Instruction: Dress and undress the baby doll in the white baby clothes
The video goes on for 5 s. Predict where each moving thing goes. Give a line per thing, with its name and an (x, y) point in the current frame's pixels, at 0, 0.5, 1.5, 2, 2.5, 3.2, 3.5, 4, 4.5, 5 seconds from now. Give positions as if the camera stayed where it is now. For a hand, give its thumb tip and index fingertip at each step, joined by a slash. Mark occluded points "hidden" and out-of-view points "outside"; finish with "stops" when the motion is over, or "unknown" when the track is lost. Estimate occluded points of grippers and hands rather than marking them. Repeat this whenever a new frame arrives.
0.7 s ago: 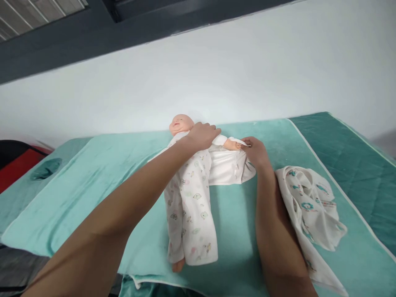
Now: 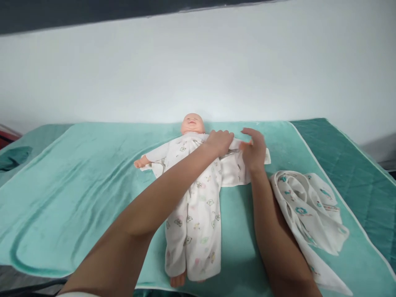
baby doll: (191, 153) (191, 155) (190, 162) stops
white baby pants with pastel print: (194, 211) (195, 207) (193, 211) (194, 215) (195, 216) (196, 208) (198, 214) (196, 214) (196, 224) (194, 229)
left hand: (226, 147)/(229, 141) (182, 145)/(186, 141) (179, 158)/(177, 160) (173, 175)/(167, 182) (176, 182)/(171, 181) (180, 171)/(173, 176) (180, 189)/(174, 197) (181, 184)/(177, 186) (185, 231)/(177, 226) (183, 228)/(177, 222)
right hand: (246, 147)/(241, 133) (212, 151)/(208, 142) (213, 172)/(220, 181) (207, 175)/(217, 182) (206, 178)/(218, 186) (204, 178)/(220, 184) (212, 175)/(218, 177) (205, 214)/(214, 215) (203, 217)/(212, 210) (193, 283)/(203, 236)

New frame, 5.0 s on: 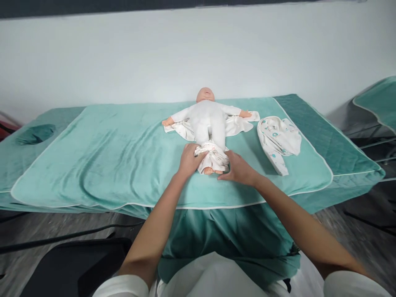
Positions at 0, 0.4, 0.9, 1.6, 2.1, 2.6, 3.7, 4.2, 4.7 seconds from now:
baby doll: (207, 118) (207, 118) (207, 118) (207, 118) (207, 118) (207, 118) (203, 114) (143, 113) (135, 114)
white baby pants with pastel print: (212, 158) (211, 164) (226, 176) (222, 192) (227, 174) (184, 141) (174, 157) stops
left hand: (207, 152)/(202, 151) (207, 160)/(201, 161) (203, 177)/(206, 159) unknown
right hand: (217, 178)/(220, 155) (220, 171)/(223, 160) (240, 165)/(240, 169) unknown

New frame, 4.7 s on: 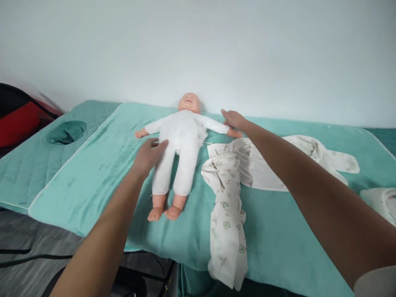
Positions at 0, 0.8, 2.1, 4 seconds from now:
white baby pants with pastel print: (226, 210) (353, 293) outside outside
white baby shirt with pastel print: (266, 169) outside outside hidden
left hand: (168, 141)/(165, 143) (305, 217)/(314, 204) outside (179, 267)/(169, 255)
right hand: (220, 111)/(223, 121) (383, 278)/(346, 260) (285, 222)/(273, 211) (348, 257)/(340, 247)

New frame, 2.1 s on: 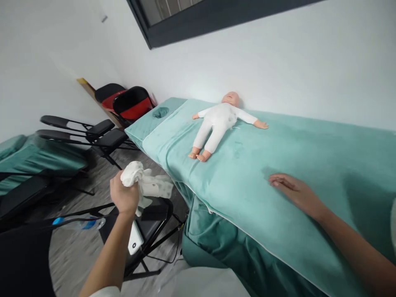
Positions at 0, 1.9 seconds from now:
white baby pants with pastel print: (148, 186) (158, 201)
left hand: (136, 179)/(131, 173) (194, 191)/(192, 179)
right hand: (273, 183)/(269, 180) (324, 226)/(317, 213)

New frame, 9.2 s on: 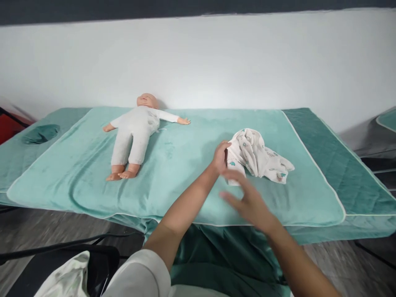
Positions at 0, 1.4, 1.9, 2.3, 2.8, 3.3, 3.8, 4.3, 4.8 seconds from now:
white baby shirt with teal print: (257, 161) (231, 159) (230, 159) (230, 160) (219, 160) (214, 134) (220, 169) (215, 163) (215, 155)
white baby pants with teal print: (249, 146) hidden (309, 183) (317, 187) stops
left hand: (232, 144)/(226, 149) (198, 136)/(199, 140) (201, 140)/(201, 140) (206, 145)/(205, 144) (199, 140)/(200, 140) (166, 126)/(171, 119) (177, 137)/(171, 137) (207, 150)/(209, 146) (207, 138)/(203, 130)

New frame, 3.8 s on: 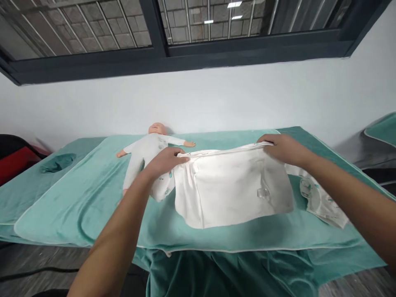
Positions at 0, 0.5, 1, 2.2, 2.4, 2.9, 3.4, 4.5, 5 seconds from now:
white baby shirt with teal print: (229, 186) (222, 181) (221, 174) (219, 165) stops
left hand: (188, 158)/(183, 159) (213, 169)/(215, 165) (212, 158)/(208, 150) (202, 175)/(201, 167) (188, 168)/(182, 160) (177, 163)/(170, 156) (181, 163)/(183, 161) (188, 162)/(187, 162) (188, 159)/(187, 159)
right hand: (267, 147)/(258, 147) (227, 169)/(232, 163) (229, 157)/(233, 150) (227, 186)/(228, 174) (228, 195)/(229, 180) (205, 170)/(207, 160) (222, 168)/(218, 163) (241, 163)/(239, 156) (245, 159)/(244, 153)

